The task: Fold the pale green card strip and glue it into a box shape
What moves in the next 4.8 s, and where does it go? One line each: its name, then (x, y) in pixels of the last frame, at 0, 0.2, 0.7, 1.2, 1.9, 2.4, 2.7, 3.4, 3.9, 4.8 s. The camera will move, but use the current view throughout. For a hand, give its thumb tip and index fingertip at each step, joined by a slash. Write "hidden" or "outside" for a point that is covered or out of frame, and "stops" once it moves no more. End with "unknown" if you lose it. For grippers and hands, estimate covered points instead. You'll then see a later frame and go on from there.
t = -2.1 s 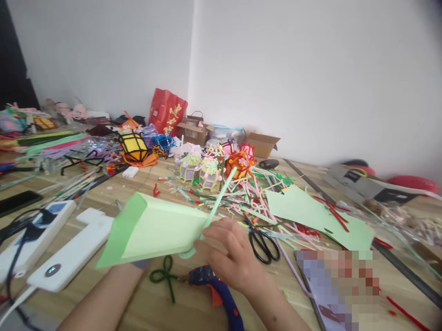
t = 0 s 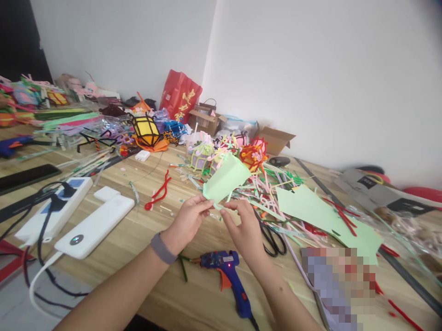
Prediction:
pale green folded card tube: (226, 178) (227, 183) (240, 197) (243, 205) (243, 206) (244, 206) (244, 207) (245, 208) (245, 208) (239, 209)
left hand: (217, 202)/(213, 201) (217, 202)/(212, 204) (220, 205)/(217, 195) (224, 212)/(229, 212) (223, 212)/(227, 209) (224, 212)/(227, 213) (224, 213)/(227, 210) (226, 214)/(231, 213) (228, 217)/(231, 215) (223, 214)/(225, 215)
right hand: (224, 209)/(223, 209) (233, 207)/(230, 206) (253, 212)/(247, 210) (249, 220)/(247, 217) (246, 223)/(244, 216) (248, 221)/(245, 220) (248, 222)/(244, 220) (249, 223)/(245, 218) (250, 221)/(247, 222) (238, 221)/(238, 217)

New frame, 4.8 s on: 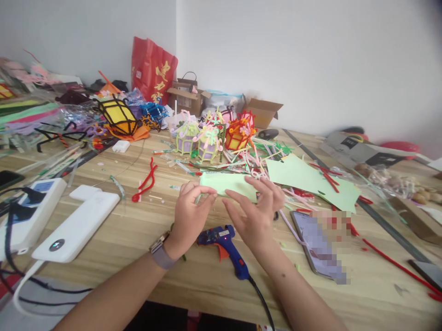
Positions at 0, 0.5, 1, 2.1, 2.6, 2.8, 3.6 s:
pale green folded card tube: (228, 185) (227, 185) (220, 178) (231, 183) (231, 183) (231, 183) (234, 187)
left hand: (212, 193)/(214, 194) (213, 195)/(216, 196) (205, 188)/(206, 190) (207, 189)/(213, 184) (210, 189)/(212, 187) (210, 189)/(212, 189) (209, 190)/(213, 192)
right hand: (229, 197)/(228, 193) (229, 197)/(229, 200) (267, 187)/(263, 180) (246, 193)/(244, 196) (246, 193)/(244, 196) (245, 195)/(243, 197) (237, 196)/(235, 191)

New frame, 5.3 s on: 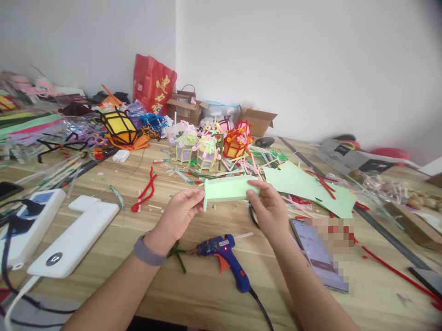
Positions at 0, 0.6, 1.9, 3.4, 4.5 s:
pale green folded card tube: (230, 189) (215, 171) (214, 162) (222, 169) (195, 161)
left hand: (209, 193)/(207, 195) (199, 185)/(198, 184) (206, 192)/(202, 194) (211, 196)/(206, 202) (194, 184)/(190, 189)
right hand: (249, 191)/(247, 183) (241, 192)/(239, 192) (208, 195)/(207, 197) (214, 195)/(212, 201) (236, 263)/(233, 248)

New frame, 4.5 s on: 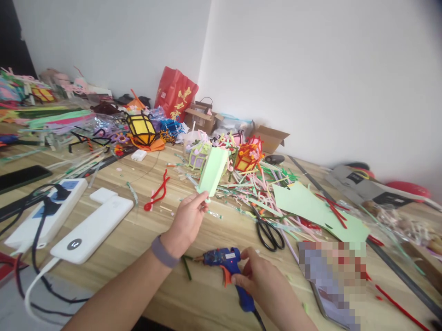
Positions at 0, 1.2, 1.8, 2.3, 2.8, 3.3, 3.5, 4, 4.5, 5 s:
pale green folded card tube: (213, 171) (219, 180) (224, 183) (225, 185) (226, 185) (220, 181) (215, 174) (216, 172) (225, 179) (230, 183)
blue hot glue gun: (230, 263) (257, 226) (256, 227) (256, 227) (257, 226) (267, 222) (254, 232) (235, 253) (233, 249) (233, 249)
left hand: (211, 193)/(205, 196) (219, 201)/(214, 204) (221, 203)/(217, 207) (222, 203)/(218, 207) (222, 203)/(217, 207) (217, 200)/(213, 203) (210, 194)/(206, 196) (210, 193)/(208, 195) (216, 199)/(221, 199) (219, 199)/(220, 201)
right hand: (240, 280)/(238, 263) (247, 229)/(241, 231) (245, 230)/(240, 233) (245, 229)/(240, 231) (244, 229)/(240, 231) (255, 224)/(250, 226) (246, 238)/(241, 241) (235, 229)/(240, 239) (222, 211)/(220, 212) (229, 214)/(223, 212)

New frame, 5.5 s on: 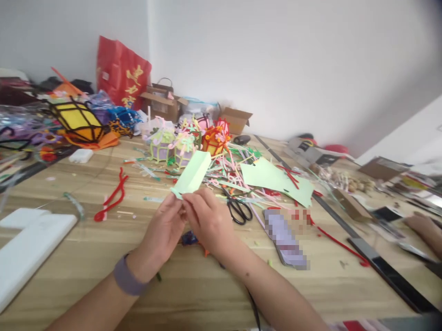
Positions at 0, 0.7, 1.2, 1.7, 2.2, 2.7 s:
right hand: (187, 203)/(182, 201) (186, 207)/(186, 210) (192, 200)/(191, 203) (193, 199)/(190, 202) (185, 203)/(184, 206) (191, 198)/(190, 202)

